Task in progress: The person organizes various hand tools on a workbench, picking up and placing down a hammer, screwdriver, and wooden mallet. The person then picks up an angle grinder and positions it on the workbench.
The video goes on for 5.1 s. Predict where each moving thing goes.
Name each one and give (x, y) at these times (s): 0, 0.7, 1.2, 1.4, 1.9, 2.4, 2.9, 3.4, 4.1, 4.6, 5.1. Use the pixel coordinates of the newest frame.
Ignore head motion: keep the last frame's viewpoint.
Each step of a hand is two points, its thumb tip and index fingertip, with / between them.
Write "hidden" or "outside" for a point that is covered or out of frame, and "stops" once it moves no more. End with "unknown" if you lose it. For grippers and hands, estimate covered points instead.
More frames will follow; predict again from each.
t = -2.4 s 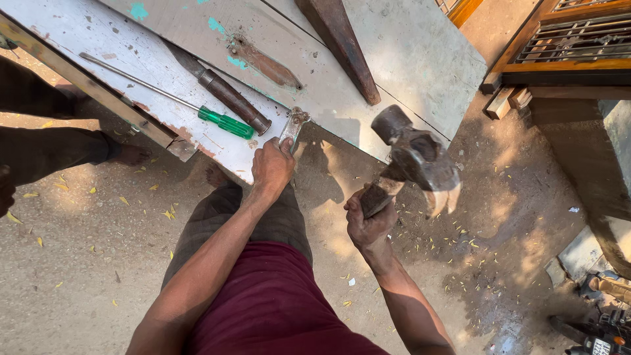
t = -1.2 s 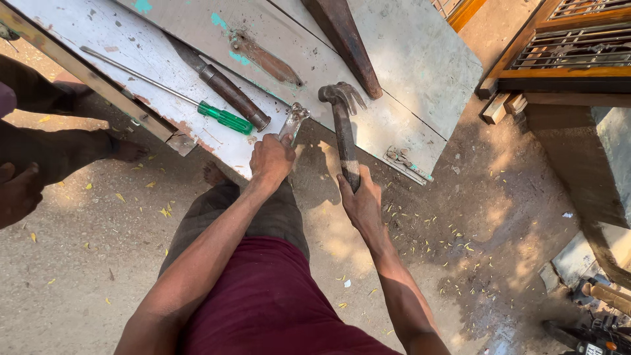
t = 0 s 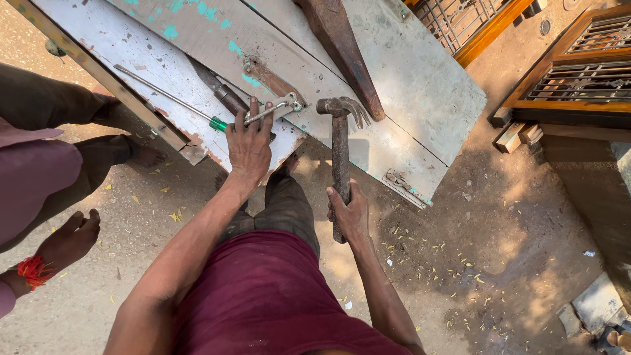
claw hammer: (340, 158) (346, 126) (334, 137) (333, 116) (363, 144) (363, 144) (326, 113) (330, 117) (240, 88) (216, 108) (221, 95)
metal door handle: (268, 111) (275, 119) (276, 121) (266, 114) (258, 125) (245, 123) (137, 73) (139, 42) stops
left hand: (259, 134)/(267, 103) (266, 151)/(271, 111) (264, 146)/(271, 113) (263, 152)/(265, 117) (260, 163)/(260, 132) (239, 151)/(234, 133) (148, 85)/(146, 77) (196, 79)/(188, 61) (226, 169)/(215, 150) (177, 176)/(165, 147) (196, 168)/(185, 145)
right hand: (328, 187)/(336, 189) (344, 174)/(355, 170) (336, 168)/(346, 160) (341, 151)/(357, 129) unknown

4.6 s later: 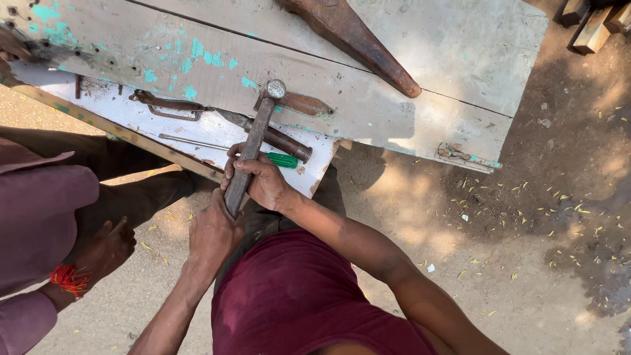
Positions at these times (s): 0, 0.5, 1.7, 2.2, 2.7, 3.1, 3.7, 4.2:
claw hammer: (252, 146) (254, 136) (260, 128) (268, 120) (264, 125) (259, 124) (261, 116) (245, 127)
left hand: (241, 217)/(223, 195) (254, 209)/(238, 191) (269, 196)/(244, 177) (274, 199)/(254, 181) (263, 201)/(241, 187) (251, 202)/(227, 196) (249, 196)/(227, 193) (199, 191)/(178, 163)
right hand: (238, 166)/(230, 158) (238, 143)/(240, 155) (246, 126)/(244, 139) (256, 125)/(250, 134) (253, 128)/(246, 140) (247, 126)/(234, 132) (248, 110)/(235, 127) (241, 109)/(223, 123)

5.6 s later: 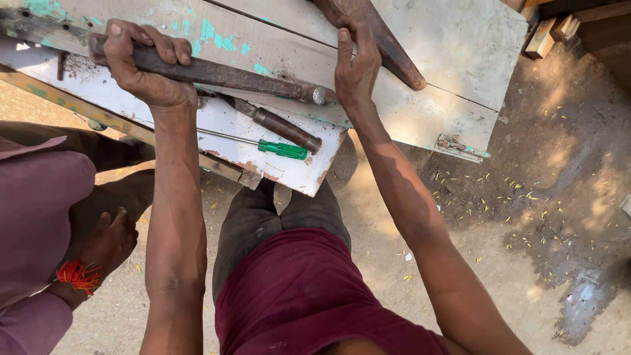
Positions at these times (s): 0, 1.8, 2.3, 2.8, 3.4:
claw hammer: (217, 75) hidden hidden hidden (216, 61)
wooden mallet: (373, 35) (467, 188) (477, 172) (425, 117) (362, 115)
right hand: (342, 31)/(343, 20) (373, 193)/(377, 182) (377, 204)/(380, 190) (354, 175)/(368, 159) (340, 152)/(357, 142)

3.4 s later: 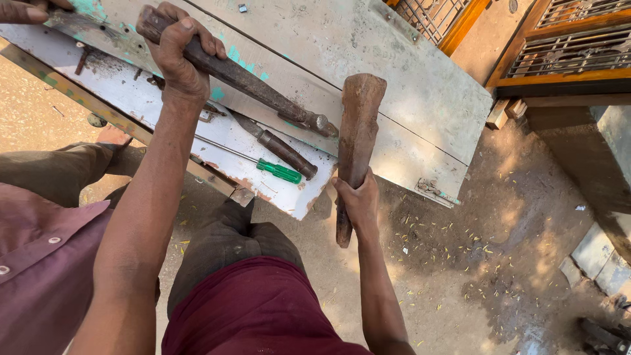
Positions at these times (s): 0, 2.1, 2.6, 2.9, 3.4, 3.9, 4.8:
claw hammer: (242, 79) (254, 73) (386, 128) (388, 138) (404, 168) (404, 185) (257, 200)
wooden mallet: (357, 148) (355, 102) stops
left hand: (185, 27)/(182, 27) (174, 42)/(180, 53) unknown
right hand: (336, 178)/(350, 172) (182, 1)/(211, 30) (469, 136)/(455, 149) (466, 155)/(450, 164) (455, 213)/(442, 208) (447, 219)/(432, 212) (329, 208)/(323, 200)

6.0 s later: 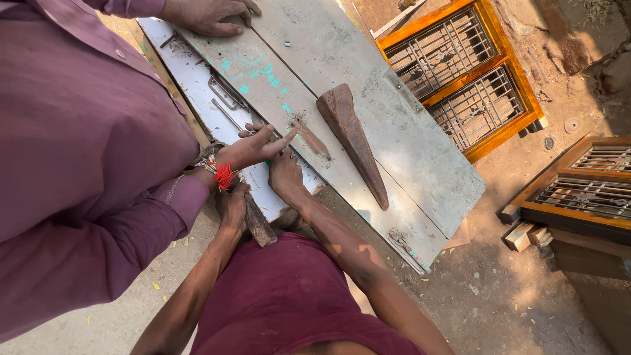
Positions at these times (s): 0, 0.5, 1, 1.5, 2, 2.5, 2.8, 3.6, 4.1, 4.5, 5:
claw hammer: (246, 202) (237, 189) (238, 160) (247, 168) stops
left hand: (248, 186)/(242, 182) (248, 181)/(244, 175) (261, 173)/(246, 170) (255, 165)/(230, 154) (257, 162)/(224, 150) (256, 163)/(226, 149) (255, 165)/(233, 157) (256, 165)/(234, 159) (258, 142)/(240, 129) (239, 65)/(238, 48) (238, 66)/(243, 52)
right hand: (275, 170)/(277, 146) (278, 177)/(281, 147) (270, 187)/(279, 156) (283, 197)/(291, 171) (333, 188)/(334, 177) (360, 180)/(377, 166) stops

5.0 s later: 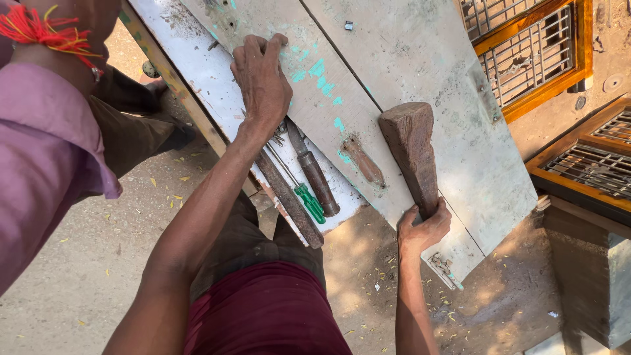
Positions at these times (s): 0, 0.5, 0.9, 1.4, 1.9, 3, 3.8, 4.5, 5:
claw hammer: (281, 189) (281, 189) (281, 189) (281, 189) (274, 181) (280, 218) (262, 236) (234, 274) (256, 289)
wooden mallet: (414, 158) (414, 159) (414, 158) (415, 161) (410, 161) (438, 230) (356, 289) (313, 343) (311, 307)
left hand: (275, 61)/(284, 40) (292, 99)/(278, 69) (301, 82)/(286, 55) (296, 168)/(293, 166) (306, 214)/(269, 204) (307, 235)/(294, 228) (269, 266)/(261, 256) (240, 304)/(233, 289) (242, 313)/(250, 282)
right hand: (416, 208)/(444, 198) (417, 208)/(445, 199) (416, 208)/(444, 199) (418, 210)/(446, 201) (416, 210)/(443, 201) (428, 261)/(415, 256) (329, 315)/(331, 311) outside/(276, 347) (259, 328)/(256, 302)

